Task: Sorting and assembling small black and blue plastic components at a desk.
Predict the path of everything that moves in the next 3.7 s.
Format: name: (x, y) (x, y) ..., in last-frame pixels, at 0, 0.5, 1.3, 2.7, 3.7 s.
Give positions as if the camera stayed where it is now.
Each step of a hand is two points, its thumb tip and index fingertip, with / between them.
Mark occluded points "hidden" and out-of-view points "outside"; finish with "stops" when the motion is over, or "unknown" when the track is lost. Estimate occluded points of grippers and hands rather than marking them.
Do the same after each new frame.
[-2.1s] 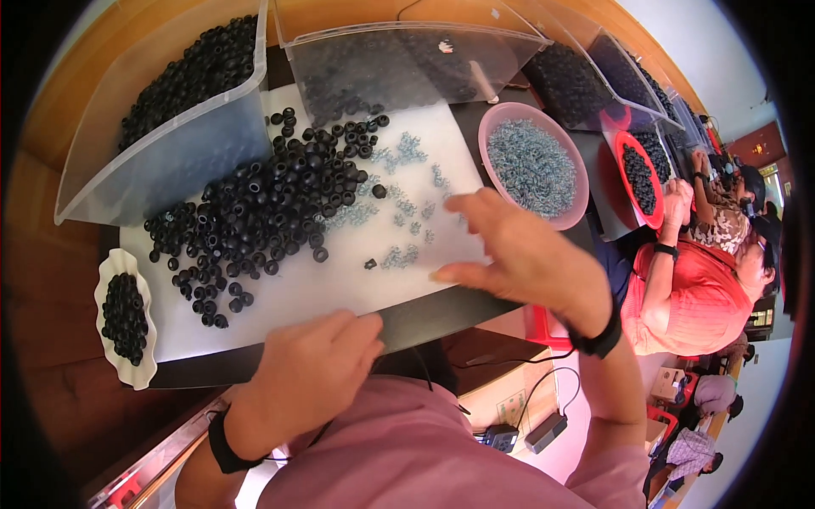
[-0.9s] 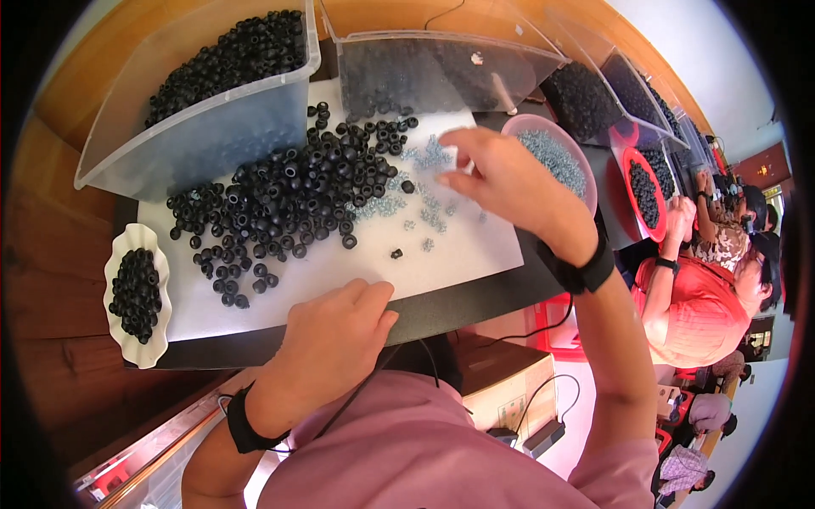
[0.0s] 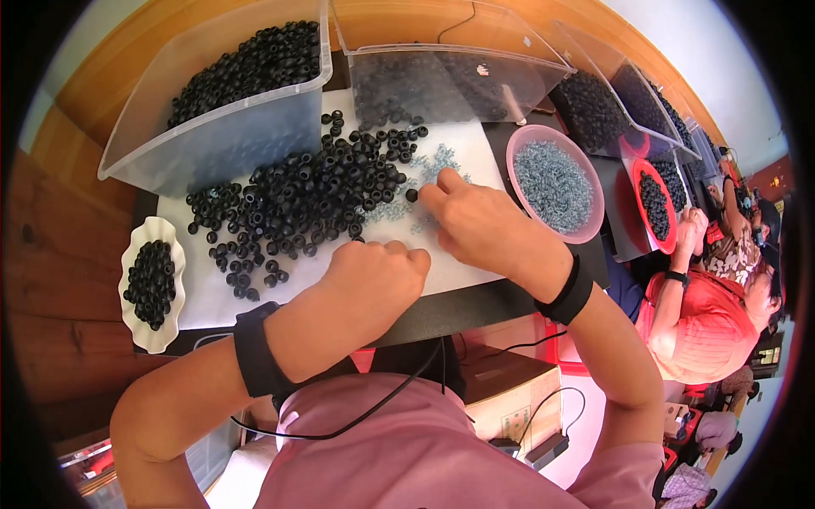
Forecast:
left hand: (389, 284)/(401, 271) (383, 251)/(391, 241) (403, 206)/(414, 200) (386, 218)/(399, 191) (418, 183)/(422, 164)
right hand: (446, 227)/(436, 203) (454, 182)/(453, 162) (456, 202)/(455, 168) (443, 221)/(464, 172) (444, 177)/(454, 163)

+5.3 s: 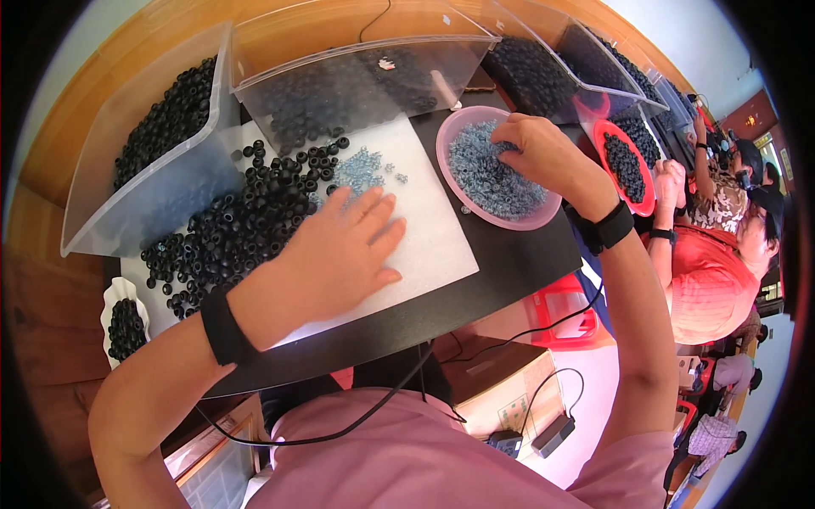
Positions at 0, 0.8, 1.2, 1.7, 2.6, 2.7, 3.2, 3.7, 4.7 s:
handful of small blue springs: (504, 149) (384, 212) (363, 222) (352, 238) stops
round black plastic shell: hidden hidden hidden hidden hidden hidden (291, 291) (283, 284) (365, 206)
left hand: (390, 275)/(396, 224) (391, 358)/(387, 292) (383, 354)/(378, 287) (370, 361)/(369, 299) (336, 387)/(333, 362) (334, 387)/(331, 364) (302, 368)/(299, 363) (269, 325)/(276, 317) (439, 387)/(453, 341)
right hand: (506, 158)/(496, 140) (395, 223)/(389, 204) (380, 219)/(374, 200) (411, 213)/(395, 189) (390, 277)/(386, 251) (375, 288)/(369, 260) (300, 291)/(300, 283) (288, 291)/(286, 276) (359, 222)/(363, 189)

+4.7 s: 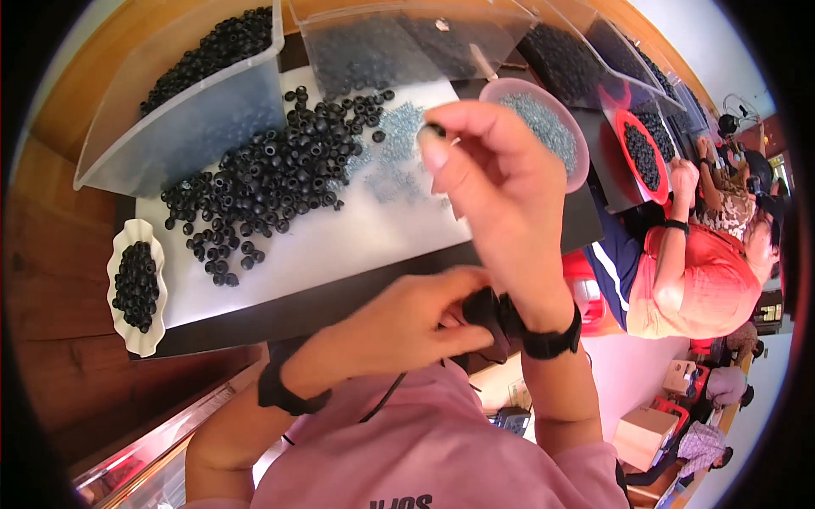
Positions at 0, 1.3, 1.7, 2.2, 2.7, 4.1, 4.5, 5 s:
round black plastic shell: (436, 130) (633, 147) (390, 235) (351, 228) (363, 261) (339, 231) (338, 229) (329, 230)
single small blue spring: hidden hidden hidden hidden hidden hidden (352, 214) (339, 226)
left hand: (480, 333)/(494, 288) (534, 331)/(532, 308) (373, 239)/(392, 249) (336, 223)/(365, 236) (349, 248)/(379, 259) (322, 226)/(353, 231) (322, 231)/(346, 223) (313, 231)/(330, 217)
right hand: (429, 143)/(434, 116) (645, 154)/(632, 143) (393, 251)/(395, 224) (366, 247)/(357, 215) (383, 263)/(371, 240) (441, 185)/(442, 180) (359, 212)/(358, 211) (350, 216)/(343, 215)

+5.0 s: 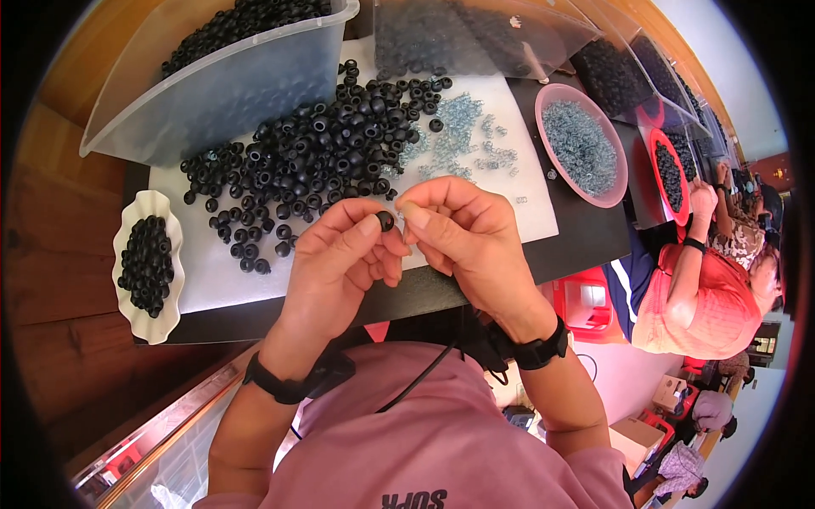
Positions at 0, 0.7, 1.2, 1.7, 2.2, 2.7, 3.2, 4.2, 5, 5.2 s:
round black plastic shell: (385, 221) (378, 223) (339, 247) (301, 271) (274, 260) (254, 253) (261, 255) (377, 241) (385, 252) (382, 250)
single small blue spring: (400, 220) (384, 223) hidden hidden hidden hidden hidden hidden hidden hidden
left hand: (368, 222)/(385, 208) (360, 217)/(387, 214) (338, 231)/(371, 229) (290, 271)/(311, 259) (258, 260)/(283, 241) (236, 258)/(260, 241) (244, 256)/(265, 242) (358, 232)/(379, 231) (363, 229)/(394, 248) (357, 216)/(391, 247)
right hand: (415, 211)/(404, 208) (394, 234)/(389, 220) (378, 267)/(350, 217) (356, 184)/(354, 179) (337, 230)/(331, 220) (341, 223)/(338, 215) (326, 220)/(324, 215) (405, 261)/(394, 238) (398, 276)/(403, 246) (390, 280)/(399, 246)

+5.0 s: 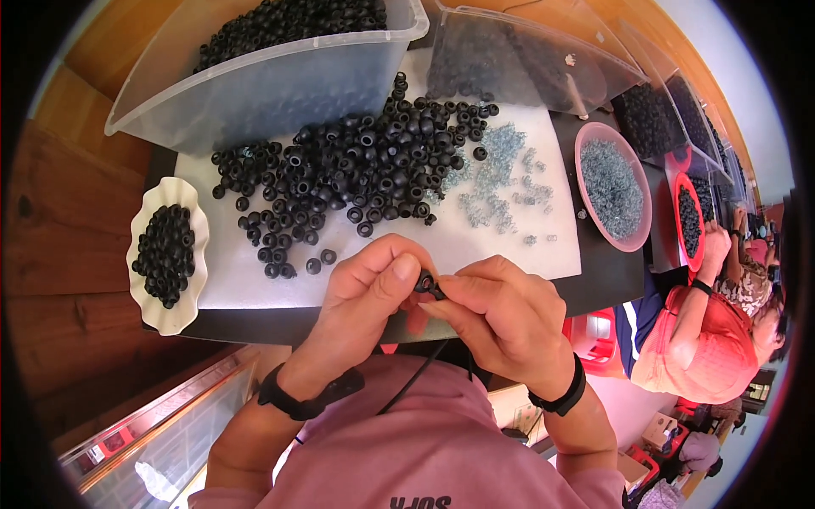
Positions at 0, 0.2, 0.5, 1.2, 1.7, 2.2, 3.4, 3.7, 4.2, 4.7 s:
round black plastic shell: (424, 281) (421, 279) (421, 276) (421, 272) (424, 275) (429, 279) (420, 280) (419, 282) (414, 270) (407, 272)
small black plastic plunger: (437, 291) (434, 290) (433, 284) (432, 280) (431, 285) (433, 288) (426, 291) (423, 289) (419, 286) (414, 282)
left hand: (406, 256)/(431, 276) (402, 243)/(429, 275) (400, 254)/(430, 265) (402, 264)/(434, 263) (404, 258)/(432, 271) (414, 264)/(427, 282) (402, 252)/(425, 280) (399, 251)/(420, 285) (399, 244)/(418, 279) (383, 243)/(413, 268)
right hand: (434, 305)/(446, 280) (424, 307)/(442, 280) (437, 294)/(446, 272) (447, 299)/(442, 262) (436, 297)/(445, 274) (428, 300)/(442, 282) (420, 306)/(433, 275) (414, 308)/(418, 264) (407, 286)/(417, 267) (420, 318)/(418, 250)

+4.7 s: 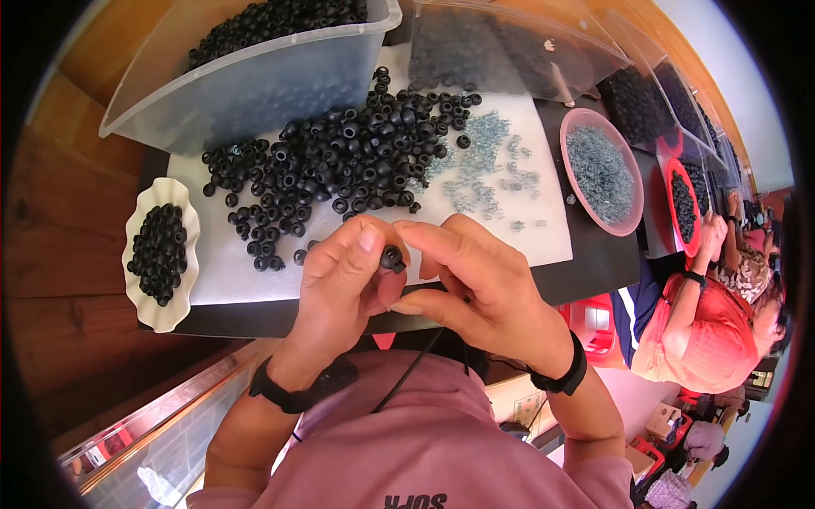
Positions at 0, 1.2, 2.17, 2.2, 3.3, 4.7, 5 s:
round black plastic shell: (391, 257) (432, 261) hidden hidden hidden hidden hidden
round black plastic shell: hidden hidden hidden hidden (415, 211) (319, 243) (333, 258)
small black plastic plunger: hidden hidden (390, 217) (390, 217) (420, 213) stops
left hand: (366, 229)/(398, 254) (415, 243)/(431, 257) unknown
right hand: (406, 304)/(400, 234) (425, 275)/(431, 234) (528, 14)/(536, 14) (516, 40)/(521, 39) (422, 225)/(433, 210) (414, 250)/(413, 236) (411, 238)/(407, 216)

